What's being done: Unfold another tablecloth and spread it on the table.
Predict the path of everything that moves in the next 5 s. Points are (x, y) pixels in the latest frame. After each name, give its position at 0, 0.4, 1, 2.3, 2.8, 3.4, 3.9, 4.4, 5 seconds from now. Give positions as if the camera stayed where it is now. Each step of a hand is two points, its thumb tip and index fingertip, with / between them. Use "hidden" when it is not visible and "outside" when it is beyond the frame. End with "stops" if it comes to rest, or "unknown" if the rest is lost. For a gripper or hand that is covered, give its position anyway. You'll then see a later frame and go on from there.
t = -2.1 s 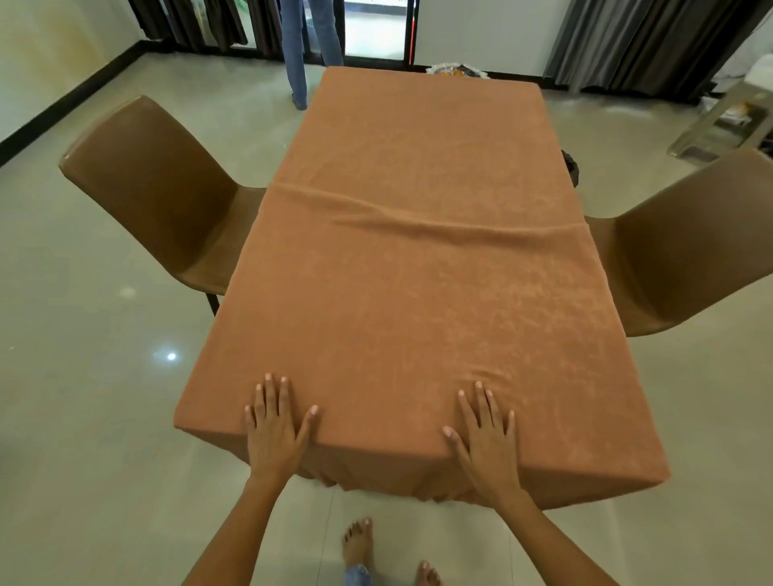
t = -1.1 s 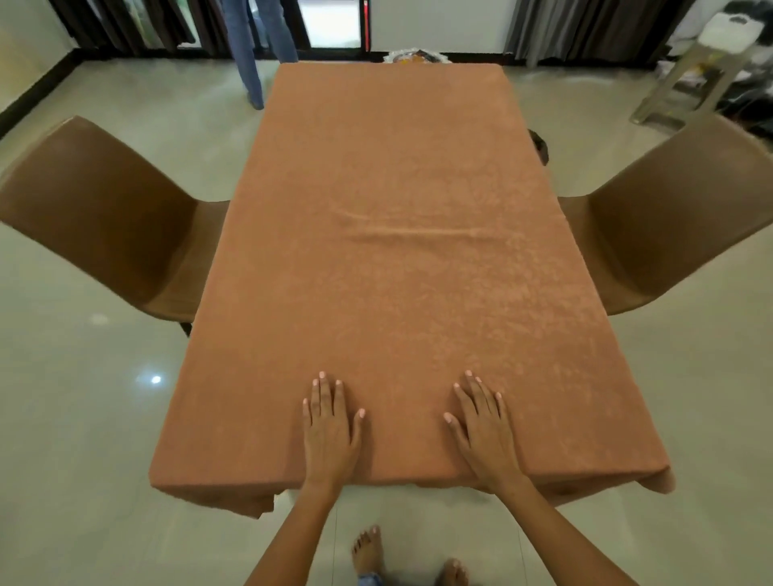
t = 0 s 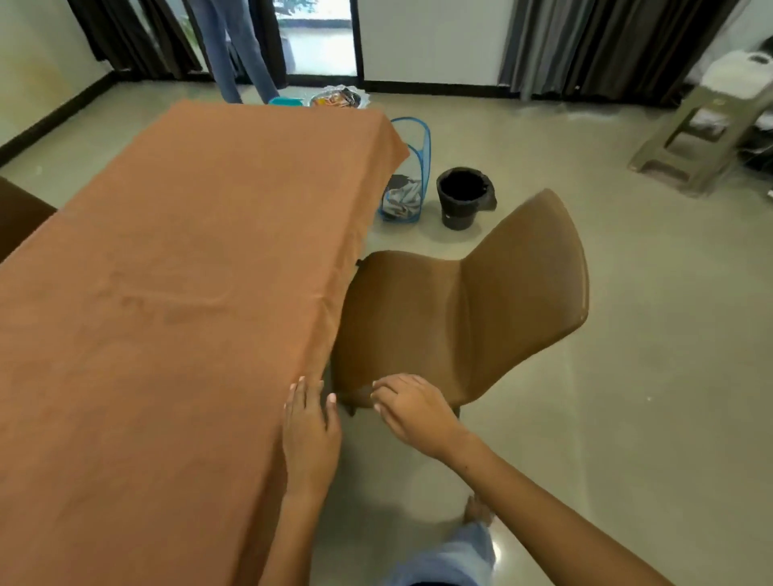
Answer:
orange-brown tablecloth: (157, 290) (157, 290) (157, 290) (225, 288) (220, 280) (207, 274) (216, 268) (212, 279) (216, 296)
left hand: (327, 399)/(319, 384) (463, 227)/(443, 223) (487, 140)/(466, 146) (315, 134)/(301, 150) (323, 127)/(304, 138) (318, 134)/(306, 150) (334, 124)/(319, 140) (327, 127)/(313, 142) (291, 126)/(276, 141)
right hand: (377, 405)/(377, 402) (498, 221)/(492, 223) (499, 129)/(497, 133) (301, 123)/(286, 123) (310, 126)/(293, 124) (302, 122)/(283, 127) (315, 116)/(297, 121) (310, 116)/(293, 119) (257, 118)/(241, 119)

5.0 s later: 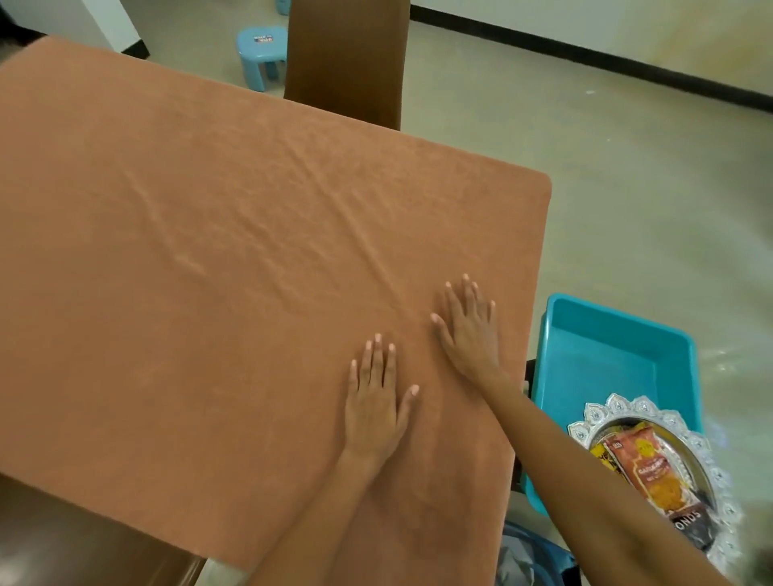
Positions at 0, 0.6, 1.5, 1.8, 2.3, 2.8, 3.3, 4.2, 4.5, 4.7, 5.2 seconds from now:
orange-brown tablecloth: (230, 278) (254, 272) (230, 272) (212, 278) (201, 315) (167, 368) (143, 361) (303, 231) stops
left hand: (412, 383)/(386, 351) (448, 378)/(422, 342) (411, 360)/(395, 330) (320, 452)/(297, 414) (323, 496)/(296, 450) (293, 550)/(255, 502) (298, 565)/(277, 498) outside outside outside outside
right hand: (437, 313)/(451, 285) (487, 311)/(499, 292) (452, 289)/(470, 263) (397, 437)/(427, 397) (393, 520)/(421, 466) outside/(401, 522) outside/(401, 533) outside outside outside outside

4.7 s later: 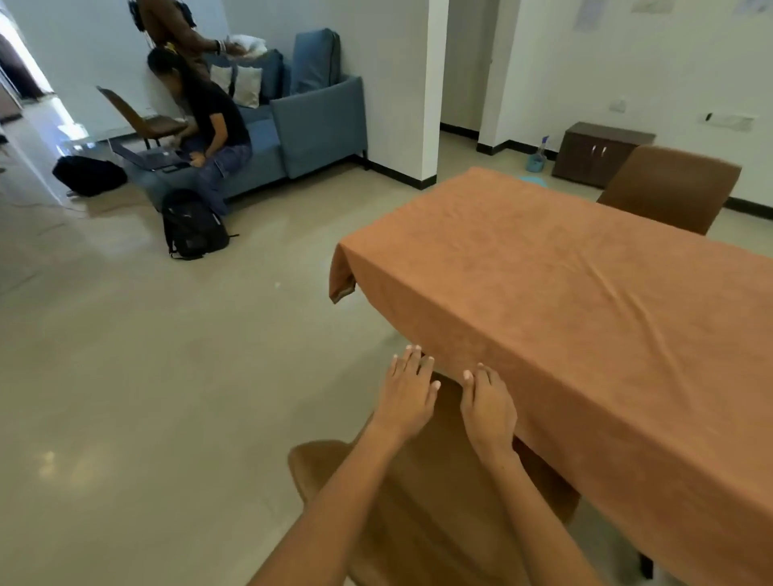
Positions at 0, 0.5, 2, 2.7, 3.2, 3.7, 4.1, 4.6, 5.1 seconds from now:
orange-brown tablecloth: (592, 320) (592, 320) (570, 329) (579, 337) (580, 361) (567, 355) (568, 355) (583, 330) (583, 330)
left hand: (435, 373)/(428, 348) (322, 304)/(332, 290) (384, 216)/(397, 215) (424, 202)/(440, 201) (460, 191)/(472, 185) (458, 182)/(472, 183) (457, 185)/(468, 183) (396, 234)/(412, 239) (396, 242)/(412, 246)
right hand: (470, 373)/(471, 375) (379, 304)/(384, 312) (375, 230)/(395, 238) (389, 228)/(405, 242) (423, 210)/(432, 229) (417, 206)/(427, 222) (414, 205)/(423, 221) (391, 233)/(398, 248) (364, 268)/(369, 276)

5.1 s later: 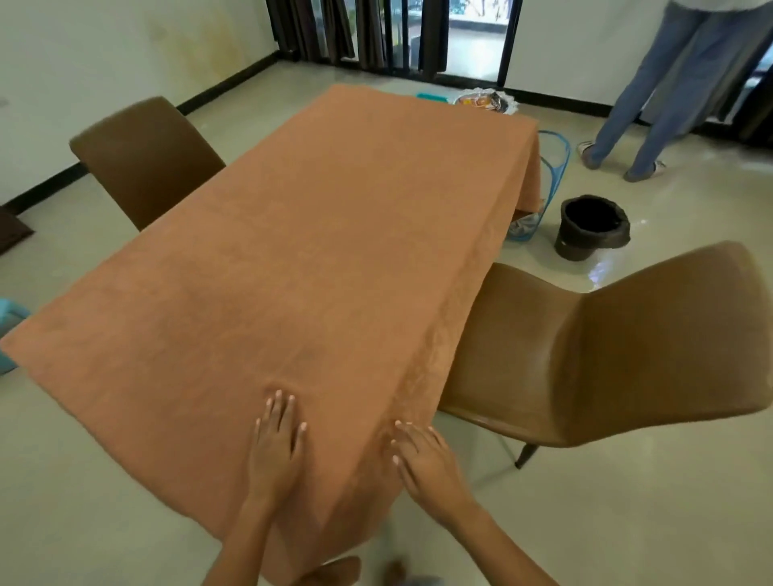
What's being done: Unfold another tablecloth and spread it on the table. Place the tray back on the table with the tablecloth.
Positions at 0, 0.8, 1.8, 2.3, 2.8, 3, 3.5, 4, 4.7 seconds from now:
ornate silver tray with snack packets: (483, 103) (483, 103) (483, 103) (483, 103) (484, 102) (478, 118) (477, 121) (473, 90) (457, 39)
left hand: (303, 423)/(288, 402) (672, 209)/(648, 205) (621, 77)/(604, 82) (542, 62)/(529, 67) (476, 84)/(463, 86) (464, 106)/(450, 107) (460, 105)/(450, 112) (453, 72)/(458, 72) (439, 24)/(448, 30)
right hand: (397, 457)/(392, 455) (702, 213)/(691, 221) (623, 82)/(622, 91) (547, 59)/(547, 67) (508, 79)/(502, 77) (504, 93)/(496, 88) (504, 98)/(501, 91) (499, 74)/(495, 68) (477, 16)/(481, 2)

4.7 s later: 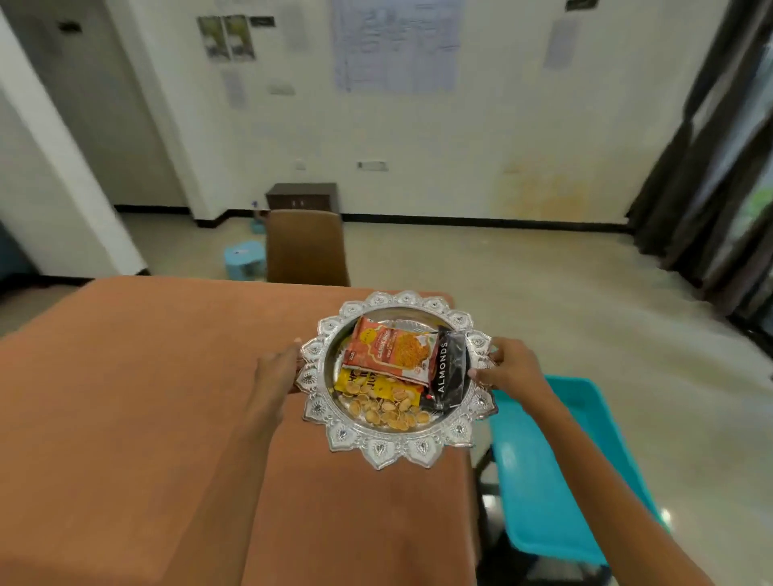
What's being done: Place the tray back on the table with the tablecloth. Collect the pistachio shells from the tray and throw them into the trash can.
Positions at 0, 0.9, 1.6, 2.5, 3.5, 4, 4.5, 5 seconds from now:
ornate silver tray with snack packets: (396, 376) (155, 354) stops
pistachio shells: (386, 412) (386, 412) (386, 412) (386, 412) (386, 412) (170, 394) (166, 393) (162, 396)
left hand: (301, 340)/(310, 356) (61, 355)/(60, 372) (82, 364)/(68, 359) (110, 370)/(116, 357) (118, 391)/(125, 365) (116, 383)/(112, 355) (116, 381)/(104, 355) (117, 381)/(97, 353)
right hand: (468, 380)/(483, 368) (213, 337)/(222, 329) (205, 331)/(201, 322) (178, 375)/(151, 368) (181, 358)/(165, 353) (163, 368)/(143, 372) (160, 363)/(154, 356) (153, 375)/(139, 376)

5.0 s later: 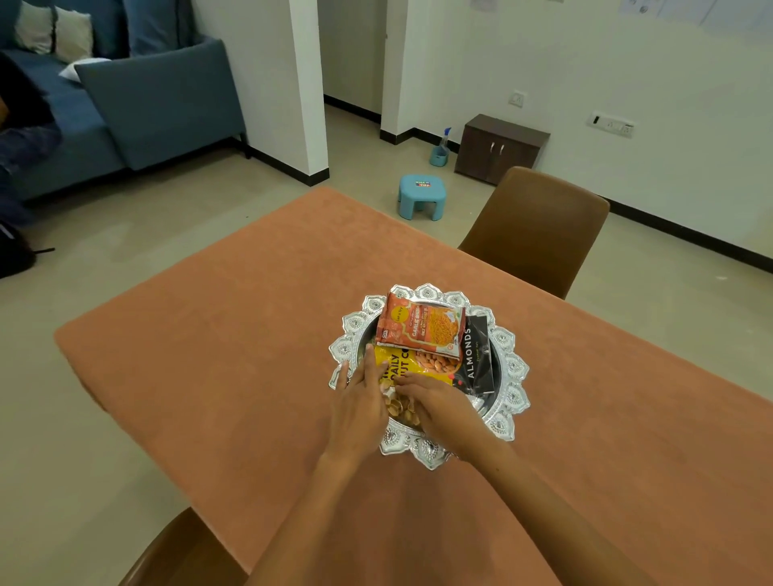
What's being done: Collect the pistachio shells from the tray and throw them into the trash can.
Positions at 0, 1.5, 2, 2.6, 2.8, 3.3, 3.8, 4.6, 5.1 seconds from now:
pistachio shells: (401, 410) (394, 394) (360, 390) (368, 395) (380, 395) (353, 395) (354, 399) (365, 403) (369, 405)
left hand: (375, 386)/(365, 341) (388, 360)/(420, 349) (354, 362)/(385, 353) (358, 367)/(389, 355) (374, 368)/(389, 367) (347, 372)/(377, 366) (347, 377)/(378, 369) (361, 378)/(387, 376) (362, 380)/(393, 377)
right hand: (420, 403)/(398, 390) (397, 384)/(382, 377) (416, 414)/(383, 394) (410, 376)/(400, 375) (396, 379)/(378, 379) (406, 413)/(386, 403) (411, 408)/(401, 407) (421, 399)/(413, 384) (415, 409)/(413, 410)

